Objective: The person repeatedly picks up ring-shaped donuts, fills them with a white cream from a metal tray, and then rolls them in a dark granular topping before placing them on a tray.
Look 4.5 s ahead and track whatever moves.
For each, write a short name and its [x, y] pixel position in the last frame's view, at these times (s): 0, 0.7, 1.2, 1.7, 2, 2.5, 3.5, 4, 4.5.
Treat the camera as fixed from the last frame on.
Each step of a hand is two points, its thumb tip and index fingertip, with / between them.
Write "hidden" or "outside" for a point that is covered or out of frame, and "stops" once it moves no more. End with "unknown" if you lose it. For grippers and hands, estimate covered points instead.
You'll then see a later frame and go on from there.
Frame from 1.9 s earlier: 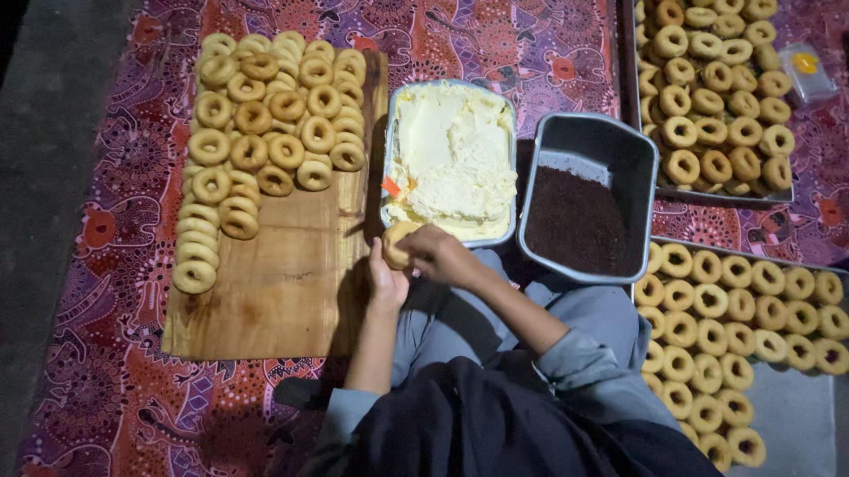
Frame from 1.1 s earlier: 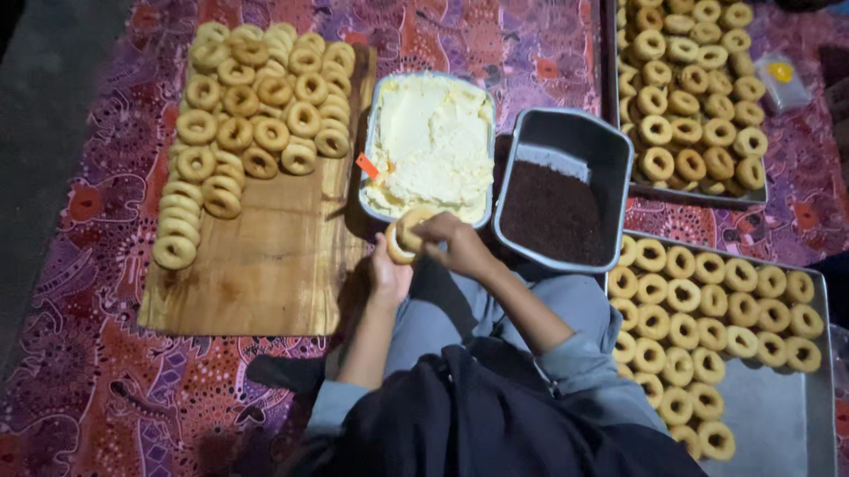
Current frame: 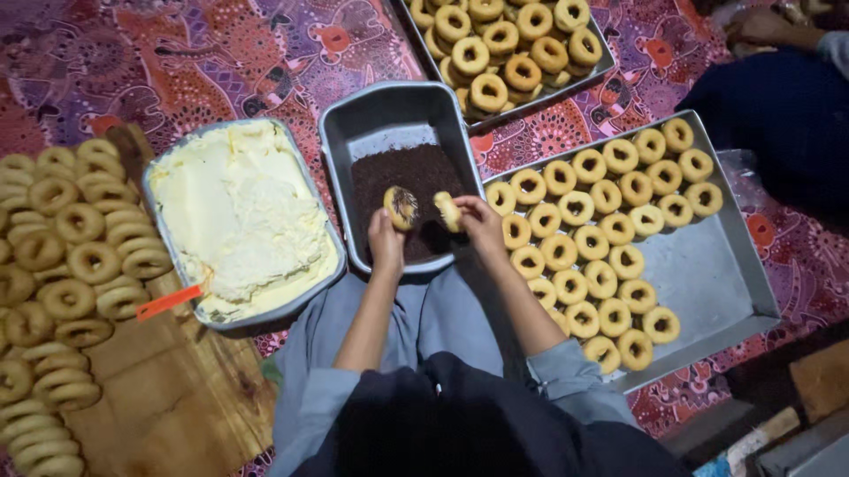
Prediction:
golden ring donut: [399, 208] [509, 217] hidden hidden hidden hidden hidden hidden hidden
golden ring donut: [447, 211] [530, 216] [659, 259] [648, 256] [641, 255] stops
pale ring donut: outside outside outside outside outside outside [252, 457] [245, 401] [191, 341]
pale ring donut: outside outside outside outside outside outside [264, 469] [280, 389] [234, 352]
left hand: [383, 208]/[394, 203] [412, 237]/[402, 219] [214, 446]/[214, 444] outside [75, 470]/outside [41, 447]/[3, 474] [280, 399]/[274, 379] [278, 345]/[291, 331] [239, 339]/[254, 318]
right hand: [457, 217]/[453, 203] [537, 221]/[530, 216] [655, 246]/[659, 245] [617, 212]/[660, 197] [416, 207]/[427, 187] [245, 409]/[229, 404] [288, 405]/[271, 381] [297, 364]/[291, 340] [252, 319]/[241, 302]

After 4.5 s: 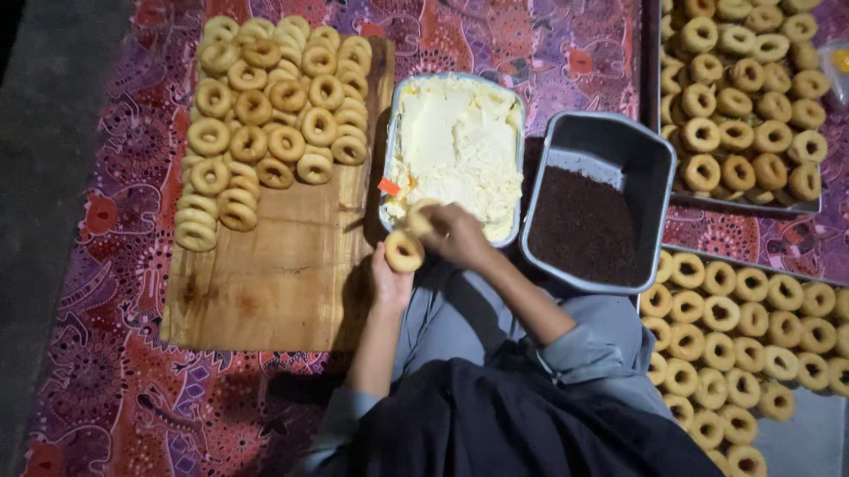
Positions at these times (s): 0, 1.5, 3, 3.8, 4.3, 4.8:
wooden cutting board: [276, 196] [276, 196] [276, 196] [276, 196] [254, 161] [235, 202]
pale ring donut: [423, 219] [584, 242] [811, 435] [761, 424] [733, 418] [733, 418]
pale ring donut: [403, 250] [535, 239] [798, 438] hidden hidden hidden
left hand: [378, 245]/[396, 237] [509, 223]/[521, 225] [411, 263]/[409, 268] [287, 314]/[268, 345] [267, 293]/[271, 304] [234, 341]/[233, 348]
right hand: [425, 235]/[425, 216] [566, 248]/[573, 237] [806, 431]/[803, 428] [750, 415]/[793, 437] [676, 302]/[697, 297] [676, 291]/[689, 289]

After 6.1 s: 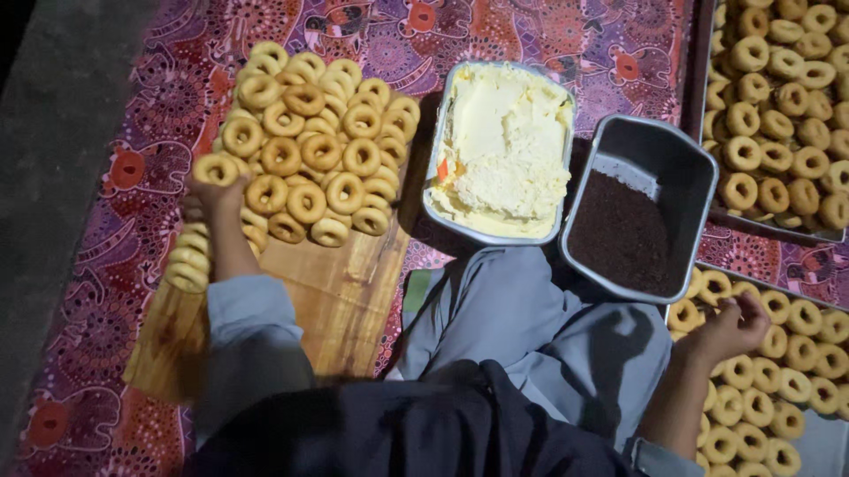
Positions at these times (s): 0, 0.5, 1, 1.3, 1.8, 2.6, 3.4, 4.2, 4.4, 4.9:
golden ring donut: [207, 199] hidden hidden hidden [448, 253] [452, 239] [548, 267] [651, 252] [668, 266] outside
golden ring donut: [215, 172] [257, 175] [373, 124] [434, 248] [459, 253] [477, 218] [583, 246] [654, 244] [680, 260] outside
left hand: [227, 170]/[183, 166] [262, 175]/[243, 172] [369, 125]/[341, 109] [425, 247]/[409, 226] [424, 240]/[437, 237] [416, 231]/[438, 223] [494, 252]/[509, 246] [593, 245]/[608, 240] [625, 253]/[633, 253] [439, 249]/[439, 236]
right hand: [727, 299]/[742, 297] [534, 238]/[540, 227] [573, 269]/[579, 259] [501, 269]/[497, 251] [466, 271]/[464, 256] [471, 237]/[469, 222] [562, 259]/[568, 249] [646, 265]/[658, 247] [666, 267]/[661, 255] outside

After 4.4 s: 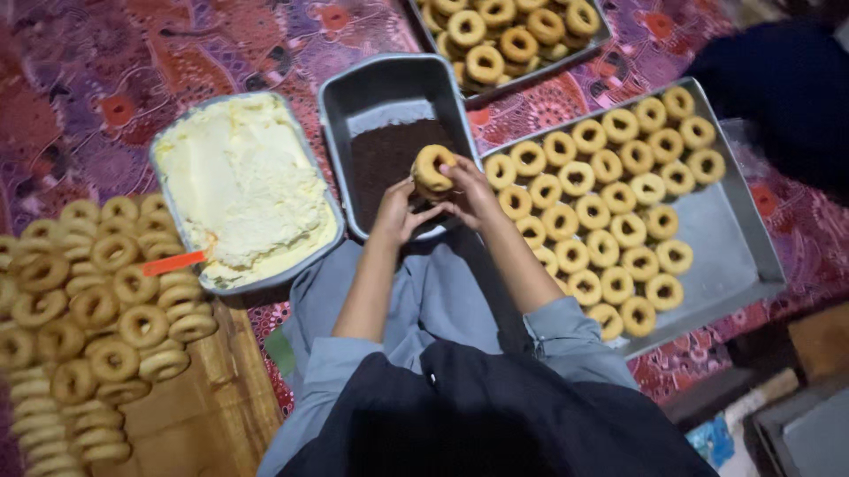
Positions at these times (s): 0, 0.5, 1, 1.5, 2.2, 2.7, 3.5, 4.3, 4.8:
golden ring donut: [430, 178] [718, 285] hidden hidden hidden hidden hidden hidden hidden
golden ring donut: [436, 166] [717, 278] [677, 283] [682, 274] stops
golden ring donut: [142, 326] [142, 326] [142, 326] [142, 326] [89, 340] [287, 282] [213, 220] [223, 267] [336, 213]
golden ring donut: [111, 359] [111, 359] [111, 359] [111, 359] [68, 355] [276, 323] [249, 280] [244, 286] [336, 239]
left hand: [414, 182]/[426, 174] [260, 296]/[251, 286] [212, 405]/[213, 411] [183, 289]/[143, 300] [110, 336]/[65, 344] [269, 318]/[259, 310] [218, 293]/[235, 269] [213, 297]/[233, 269] [308, 242]/[328, 224]
right hand: [448, 172]/[444, 162] [727, 272]/[749, 266] [685, 268]/[693, 264] [485, 201]/[499, 177] [400, 240]/[397, 224] [301, 275]/[299, 264] [238, 239]/[222, 233] [265, 286]/[238, 281] [354, 224]/[346, 213]

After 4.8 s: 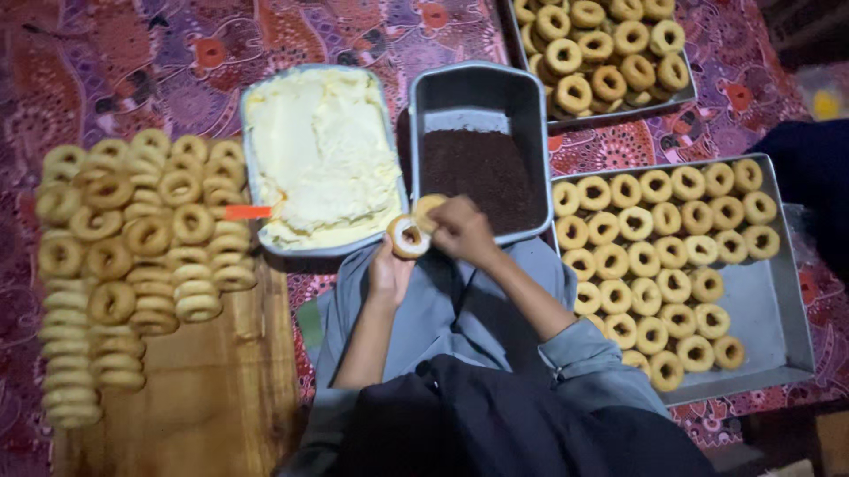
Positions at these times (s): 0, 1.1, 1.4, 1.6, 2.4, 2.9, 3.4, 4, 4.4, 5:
golden ring donut: [432, 212] [536, 196] [734, 249] [783, 285] [728, 275] stops
golden ring donut: [409, 236] [520, 196] [723, 255] [777, 293] hidden hidden hidden hidden hidden hidden
golden ring donut: [233, 277] [233, 277] [233, 277] [233, 277] [303, 280] [344, 281] [321, 215] [322, 211] [313, 218] [482, 209]
golden ring donut: [232, 261] [232, 261] [232, 261] [232, 261] [300, 280] [339, 292] [333, 281] [330, 252] [330, 251] [434, 207]
left hand: [384, 233]/[403, 221] [485, 196]/[487, 196] [394, 232]/[384, 211] [294, 295]/[286, 286] [239, 258]/[191, 256] [334, 293]/[316, 296] [296, 279]/[320, 273] [297, 261]/[314, 241] [304, 262]/[319, 243] [431, 207]/[435, 206]
right hand: [438, 226]/[434, 214] [544, 201]/[542, 192] [743, 251]/[737, 248] [785, 276]/[790, 273] [624, 197]/[672, 185] [352, 279]/[347, 260] [330, 237]/[317, 220] [325, 229]/[316, 218] [322, 234]/[319, 222] [479, 225]/[479, 212]

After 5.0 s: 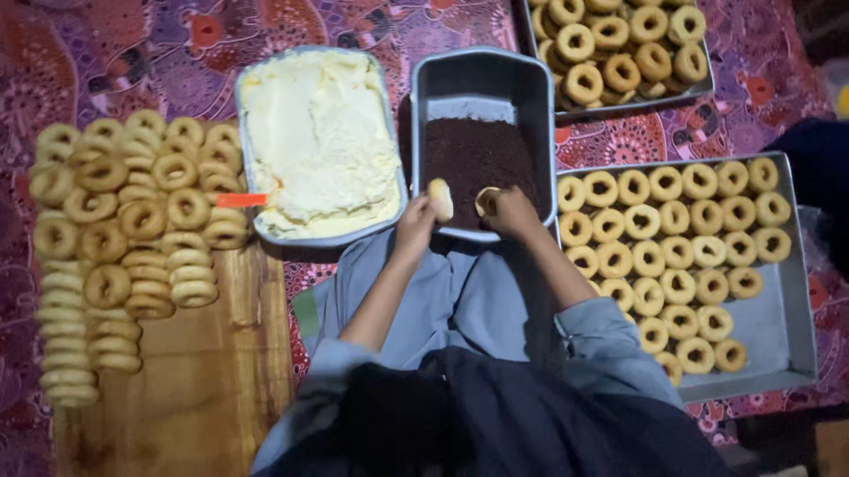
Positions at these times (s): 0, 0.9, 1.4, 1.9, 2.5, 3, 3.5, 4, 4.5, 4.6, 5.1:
golden ring donut: [490, 203] [524, 179] [822, 306] [772, 268] hidden hidden hidden hidden hidden hidden hidden
golden ring donut: [439, 200] [507, 184] [813, 312] hidden hidden hidden hidden hidden hidden hidden hidden
golden-brown ring donut: [107, 285] [107, 285] [107, 285] [107, 285] [90, 284] [217, 275] [346, 266] [309, 274] [303, 248] [301, 245] [315, 248]
golden-brown ring donut: [102, 241] [102, 241] [102, 241] [102, 241] [102, 241] [54, 240] [338, 285] [307, 259] [284, 213] [307, 186] [296, 248]
left hand: [436, 200]/[440, 199] [488, 183]/[491, 178] [336, 256]/[318, 243] [221, 398]/[216, 399] [102, 276]/[95, 295] [84, 235]/[61, 236] [340, 282]/[326, 259] [293, 264]/[302, 253] [281, 243]/[299, 223] [281, 246]/[299, 226] [299, 245]/[315, 226]
right hand: [485, 219]/[486, 205] [538, 186]/[533, 174] [827, 294]/[818, 289] [776, 252]/[781, 266] [652, 240]/[664, 227] [606, 256]/[614, 242] [375, 255]/[371, 240] [335, 260]/[327, 241] [319, 227]/[306, 213] [319, 209]/[310, 198] [334, 255]/[323, 238]

